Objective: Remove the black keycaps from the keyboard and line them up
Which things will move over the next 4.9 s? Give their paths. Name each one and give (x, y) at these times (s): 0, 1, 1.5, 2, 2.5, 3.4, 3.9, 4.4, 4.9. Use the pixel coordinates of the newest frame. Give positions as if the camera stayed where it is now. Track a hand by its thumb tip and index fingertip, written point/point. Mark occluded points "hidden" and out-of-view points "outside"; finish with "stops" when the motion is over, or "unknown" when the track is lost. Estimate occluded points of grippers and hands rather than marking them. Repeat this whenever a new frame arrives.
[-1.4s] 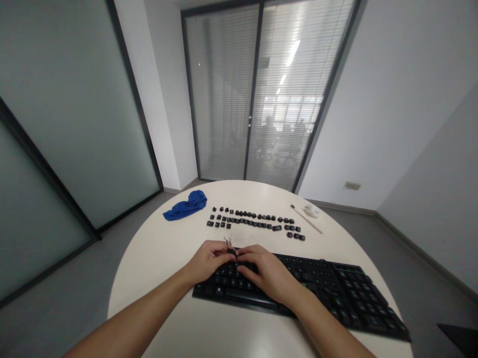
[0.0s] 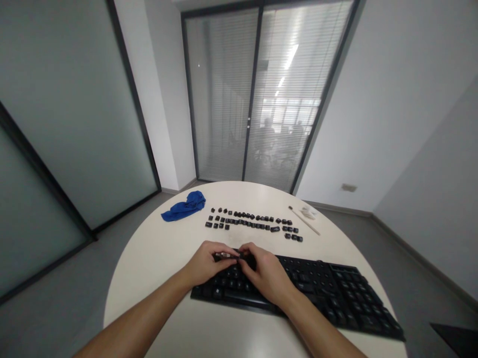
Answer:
black binder clip with wire handles: (226, 256) (222, 262) (222, 263) (220, 263) (219, 261) (233, 243) (238, 248) (239, 251) (239, 255)
black keycap: (243, 255) (242, 251) (237, 236) (233, 228) stops
left hand: (236, 261)/(240, 258) (234, 267)/(239, 264) (232, 267)/(236, 263) (232, 268)/(236, 264) (232, 266)/(236, 263) (238, 250)/(238, 256) (242, 255)/(239, 264) (242, 258)/(242, 265) (240, 260)/(246, 266)
right hand: (243, 262)/(237, 253) (246, 255)/(239, 249) (241, 238)/(236, 234) (235, 229)/(233, 227) (242, 231)/(239, 228) (253, 280)/(247, 250) (252, 281)/(248, 250) (252, 280)/(243, 260) (245, 274)/(242, 268)

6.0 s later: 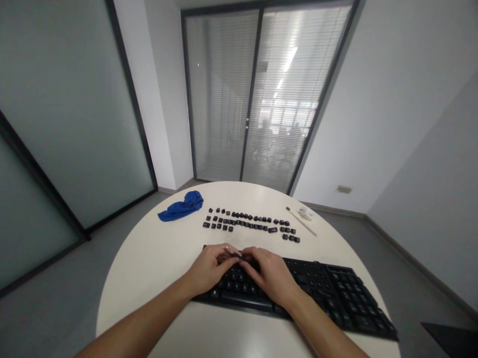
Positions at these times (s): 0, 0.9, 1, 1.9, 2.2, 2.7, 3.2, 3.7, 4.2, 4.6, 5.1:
black keyboard: (291, 289) (291, 289) (291, 289) (291, 289) (291, 289) (291, 289) (281, 287) stops
black binder clip with wire handles: (234, 254) (236, 276) (237, 276) (227, 248) (226, 251) (226, 249) (228, 241) (235, 249) (234, 250) (234, 252) (230, 245)
black keycap: (244, 257) (248, 252) (249, 250) (239, 233) stops
left hand: (239, 258)/(243, 258) (232, 271)/(246, 273) (232, 271)/(247, 273) (234, 254)/(238, 253) (235, 255)/(238, 254) (235, 253)/(238, 252) (234, 247)/(233, 253) (238, 254)/(232, 265) (236, 255)/(239, 263) (236, 256)/(240, 264) (234, 250)/(237, 256)
right hand: (243, 263)/(240, 256) (248, 253)/(243, 250) (248, 252)/(245, 250) (241, 233)/(239, 231) (237, 230)/(236, 229) (252, 257)/(248, 247) (253, 304)/(243, 252) (245, 298)/(240, 254) (244, 296)/(237, 260) (240, 293)/(235, 261) (241, 293)/(236, 259)

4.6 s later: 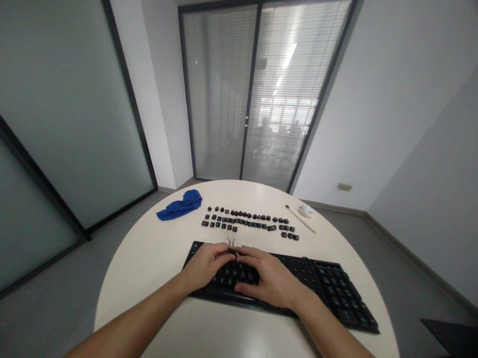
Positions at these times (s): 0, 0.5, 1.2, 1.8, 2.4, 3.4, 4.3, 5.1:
black keycap: hidden hidden hidden (245, 257) (251, 244) (241, 228) (242, 230) (238, 227)
right hand: (238, 291)/(233, 259) (239, 291)/(234, 257) (245, 263)/(238, 257) (243, 263)/(239, 255) (253, 248)/(248, 241) (245, 231)/(240, 226) (246, 232)/(243, 227) (236, 230)/(237, 226)

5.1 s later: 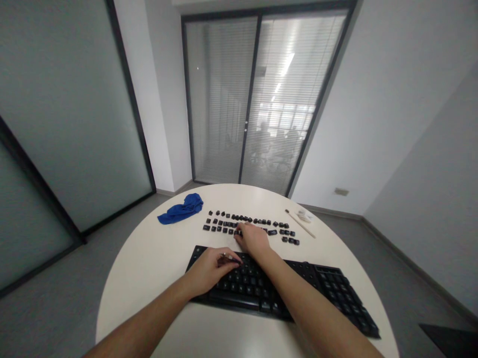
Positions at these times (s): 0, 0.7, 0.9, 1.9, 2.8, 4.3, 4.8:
black binder clip with wire handles: (230, 259) (229, 255) (228, 250) (245, 257) (234, 252) (235, 256) (234, 257)
right hand: (238, 235)/(239, 231) (250, 243)/(250, 240) (253, 263)/(250, 258) (254, 265)/(248, 261) (246, 275)/(242, 264) (254, 257)/(251, 250) (257, 248)/(254, 244)

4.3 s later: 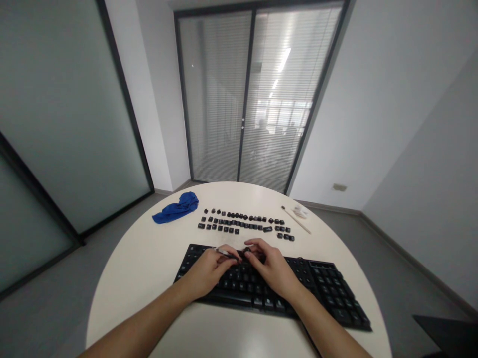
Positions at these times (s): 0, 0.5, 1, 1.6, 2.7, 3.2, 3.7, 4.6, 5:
black binder clip with wire handles: (227, 254) (226, 254) (224, 254) (224, 253) (236, 244) (246, 256) (242, 252) (235, 244) (236, 248)
black keycap: (247, 249) (250, 243) (246, 232) stops
left hand: (236, 258)/(244, 260) (235, 258)/(241, 261) (235, 259)/(241, 261) (235, 259)/(241, 261) (240, 250)/(241, 257) (247, 264)/(245, 269) (244, 258)/(243, 266) (240, 249)/(243, 253) (242, 253)/(245, 253)
right hand: (247, 253)/(244, 247) (251, 244)/(249, 241) (248, 235)/(245, 233) (244, 234)/(243, 228) (251, 274)/(249, 267) (253, 272)/(249, 267) (245, 272)/(244, 269) (245, 268)/(241, 258) (248, 263)/(243, 256)

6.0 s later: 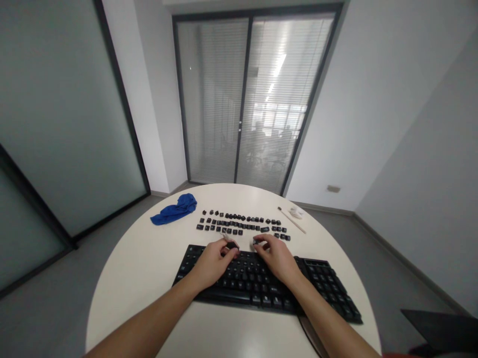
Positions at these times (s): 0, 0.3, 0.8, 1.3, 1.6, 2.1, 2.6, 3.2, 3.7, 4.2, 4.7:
black keyboard: (265, 281) (265, 281) (265, 281) (265, 281) (265, 281) (254, 279) stops
black binder clip with wire handles: (232, 245) (231, 245) (230, 245) (230, 246) (228, 244) (228, 238) (235, 244) (239, 247) (239, 246) (246, 253) (241, 252)
black keycap: (255, 245) (253, 238) (247, 231) stops
left hand: (238, 249)/(240, 250) (238, 249)/(239, 250) (237, 250)/(239, 251) (237, 249)/(239, 250) (237, 248)/(237, 248) (233, 243)/(231, 251) (239, 250)/(236, 259) (241, 251)/(237, 262) (240, 250)/(239, 261) (244, 261)/(242, 270) (242, 256)/(241, 268)
right hand: (256, 245)/(254, 240) (254, 242)/(251, 239) (248, 235)/(246, 231) (248, 236)/(247, 228) (250, 257)/(250, 246) (245, 264)/(241, 252) (246, 261)/(241, 252) (245, 261)/(241, 252) (246, 261)/(241, 253) (246, 261)/(241, 253) (247, 272)/(242, 263)

